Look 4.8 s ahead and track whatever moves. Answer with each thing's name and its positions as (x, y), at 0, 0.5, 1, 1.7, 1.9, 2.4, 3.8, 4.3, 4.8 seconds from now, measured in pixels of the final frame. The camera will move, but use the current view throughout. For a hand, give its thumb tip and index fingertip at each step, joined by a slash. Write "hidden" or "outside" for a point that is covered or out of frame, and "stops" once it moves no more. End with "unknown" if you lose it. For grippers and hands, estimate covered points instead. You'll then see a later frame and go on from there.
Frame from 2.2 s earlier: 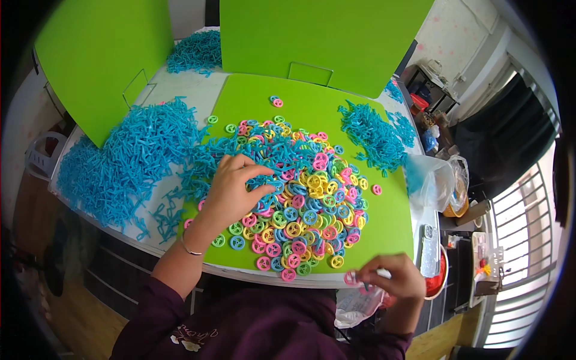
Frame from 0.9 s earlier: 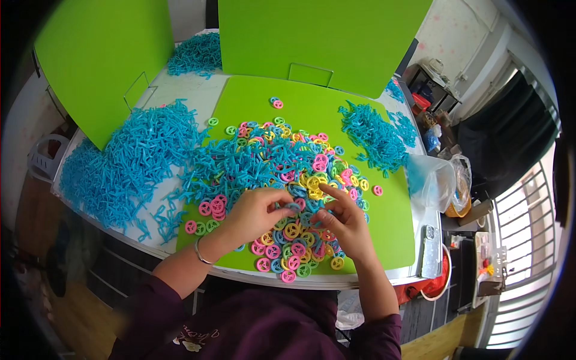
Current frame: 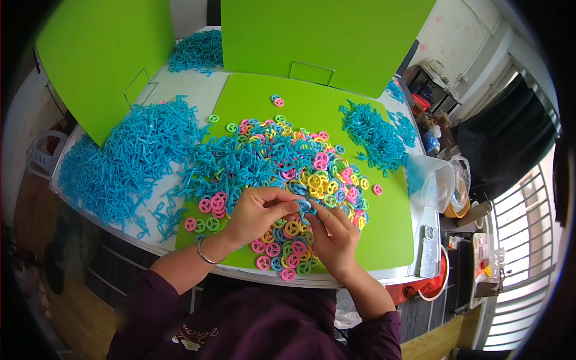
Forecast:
blue plastic toy bicycle frame: (311, 211) (311, 224) (331, 216) (327, 221) (313, 225) (312, 223) (314, 207) (375, 294) hidden
blue plastic toy wheel: (303, 206) (301, 211) (316, 224) (329, 238) (315, 239) (312, 237) (306, 226) (364, 298) hidden
blue plastic toy wheel: hidden hidden hidden (302, 212) (301, 217) (304, 214) (304, 202) (381, 302) hidden
left hand: (296, 207)/(301, 201) (293, 199)/(299, 199) (303, 216)/(304, 210) (300, 202)/(304, 203) (301, 207)/(304, 213) (300, 205)/(298, 213) (298, 204)/(305, 189) (287, 202)/(288, 191) (269, 225)/(276, 209)
right hand: (309, 217)/(312, 203) (313, 230)/(311, 211) (328, 224)/(325, 215) (327, 209)/(321, 204) (313, 217)/(308, 214) (315, 208)/(313, 208) (313, 216)/(313, 195) (382, 295)/(373, 285) (348, 279)/(344, 265)

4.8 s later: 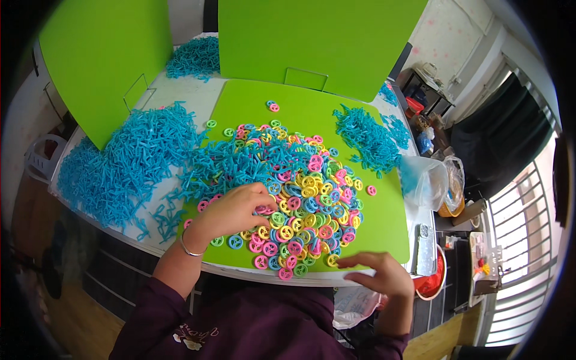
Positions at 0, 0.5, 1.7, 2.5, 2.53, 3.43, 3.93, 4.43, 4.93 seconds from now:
blue plastic toy bicycle frame: hidden hidden (314, 201) (310, 208) (308, 208) (304, 217) (303, 219) (312, 225) (304, 222)
blue plastic toy wheel: hidden hidden (286, 191) (291, 201) (292, 201) (291, 210) (292, 208) (300, 207) (298, 203)
left hand: (266, 226)/(272, 210) (251, 180)/(248, 173) (286, 200)/(285, 184) (287, 194)/(287, 198) (287, 194)/(287, 199) (286, 198)/(287, 205) (286, 200)/(287, 206) (297, 214)/(293, 206) (292, 203)/(292, 202)
right hand: (344, 276)/(339, 263) (262, 211)/(259, 197) (320, 207)/(319, 173) (312, 203)/(304, 200) (311, 204)/(303, 200) (298, 210)/(295, 204) (299, 206)/(297, 202) (309, 203)/(303, 201) (302, 212)/(302, 189)

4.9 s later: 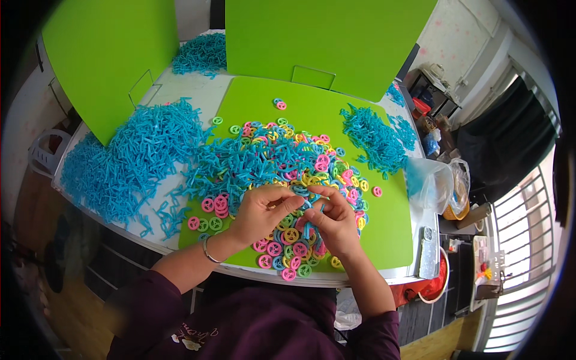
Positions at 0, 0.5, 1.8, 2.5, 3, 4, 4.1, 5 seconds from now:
blue plastic toy bicycle frame: (310, 222) (310, 218) (336, 188) (328, 190) (314, 200) (322, 203) (360, 230) hidden
blue plastic toy wheel: (304, 203) (305, 200) (319, 205) (316, 207) (306, 211) (315, 209) (352, 233) hidden
blue plastic toy wheel: hidden hidden hidden (293, 188) (303, 195) (323, 204) (363, 231) hidden
left hand: (298, 203)/(297, 202) (300, 200)/(299, 195) (301, 202)/(302, 193) (288, 195)/(291, 187) (294, 195)/(297, 188) (295, 187)/(302, 180) (289, 186)/(293, 178) (284, 182)/(282, 177)
right hand: (308, 212)/(309, 188) (314, 201)/(309, 188) (332, 196)/(336, 182) (331, 196)/(328, 188) (309, 206)/(308, 194) (327, 215)/(330, 198) (352, 239)/(356, 222) (313, 207)/(309, 192)

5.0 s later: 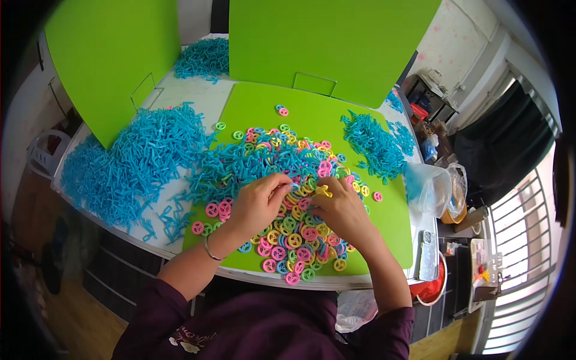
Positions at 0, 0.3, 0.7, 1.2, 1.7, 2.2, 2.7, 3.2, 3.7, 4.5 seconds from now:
blue plastic toy bicycle frame: hidden (332, 201) (320, 204) (314, 209) (308, 207) (341, 206) (343, 214) (340, 219) (340, 219) (312, 227)
blue plastic toy wheel: hidden (304, 199) (309, 201) (308, 204) (297, 192) (325, 220) (341, 235) (339, 237) (336, 237) (308, 243)
left hand: (287, 187)/(285, 182) (296, 197)/(300, 193) (299, 204)/(305, 198) (297, 203)/(305, 197) (296, 193)/(297, 187) (292, 204)/(292, 196) (285, 260)/(302, 241) (281, 235)/(285, 227) (280, 240)/(285, 231) (298, 215)/(301, 209)
right hand: (314, 212)/(311, 197) (322, 205)/(326, 198) (316, 208)/(318, 202) (315, 214)/(317, 203) (313, 221)/(315, 201) (340, 211)/(344, 194) (345, 203)/(339, 199) (342, 211)/(338, 209) (339, 213)/(337, 209) (314, 216)/(314, 217)

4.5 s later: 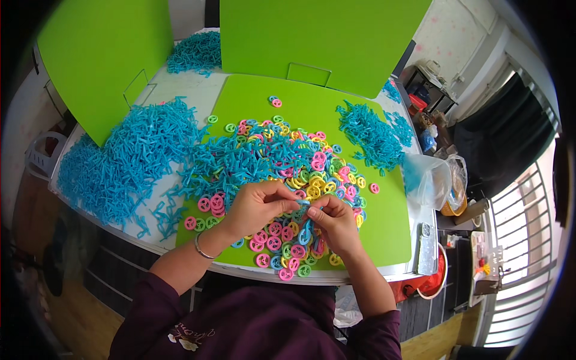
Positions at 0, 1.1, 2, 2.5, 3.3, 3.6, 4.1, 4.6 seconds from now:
blue plastic toy bicycle frame: (308, 220) (309, 226) (307, 217) (309, 229) (310, 226) (312, 227) (311, 235) (306, 230)
blue plastic toy wheel: (304, 237) (306, 240) (301, 227) (306, 244) (307, 240) (307, 242) (309, 250) (304, 244)
blue plastic toy wheel: (301, 205) (308, 219) (306, 208) (302, 214) (306, 214) (305, 216) (305, 223) (301, 214)
left hand: (293, 208)/(296, 202) (287, 222)/(304, 220) (292, 209)/(298, 207) (285, 211)/(296, 210) (284, 212)/(299, 210) (284, 221)/(298, 218) (291, 220)/(301, 218) (295, 211)/(301, 204)
right hand: (310, 209)/(310, 210) (311, 213)/(312, 213) (317, 209)/(311, 201) (314, 215)/(307, 207) (315, 212)/(309, 206) (315, 213)/(310, 208) (312, 222)/(307, 217) (309, 222)/(310, 204)

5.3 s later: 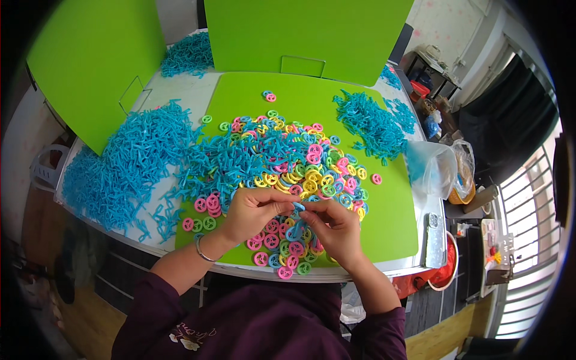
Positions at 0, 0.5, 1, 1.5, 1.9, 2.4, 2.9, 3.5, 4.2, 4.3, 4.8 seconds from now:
blue plastic toy bicycle frame: (299, 221) (297, 211) (367, 294) hidden hidden hidden hidden hidden hidden hidden hidden
blue plastic toy wheel: (293, 233) (294, 219) (358, 295) hidden hidden hidden hidden hidden hidden hidden hidden
blue plastic toy wheel: (299, 207) (296, 201) (370, 299) hidden hidden hidden hidden hidden hidden hidden hidden
blue plastic toy bicycle frame: hidden hidden hidden hidden hidden hidden hidden (325, 186) (328, 205) (327, 208) (316, 217)
left hand: (287, 204)/(296, 198) (289, 207)/(298, 191) (285, 245)/(292, 228) (298, 280)/(318, 267) (289, 209)/(305, 198) (274, 180)/(280, 160) (268, 183)/(270, 173) (295, 195)/(295, 181) (301, 196)/(298, 192) (301, 196)/(300, 192) (305, 205)/(308, 201)
right hand: (304, 214)/(304, 207) (305, 214)/(305, 203) (371, 296)/(367, 287) (334, 277)/(330, 260) (320, 241)/(315, 224) (295, 220)/(287, 201) (307, 168)/(302, 143) (324, 196)/(321, 171) (336, 196)/(329, 187) (331, 198)/(326, 190) (327, 202)/(320, 195)

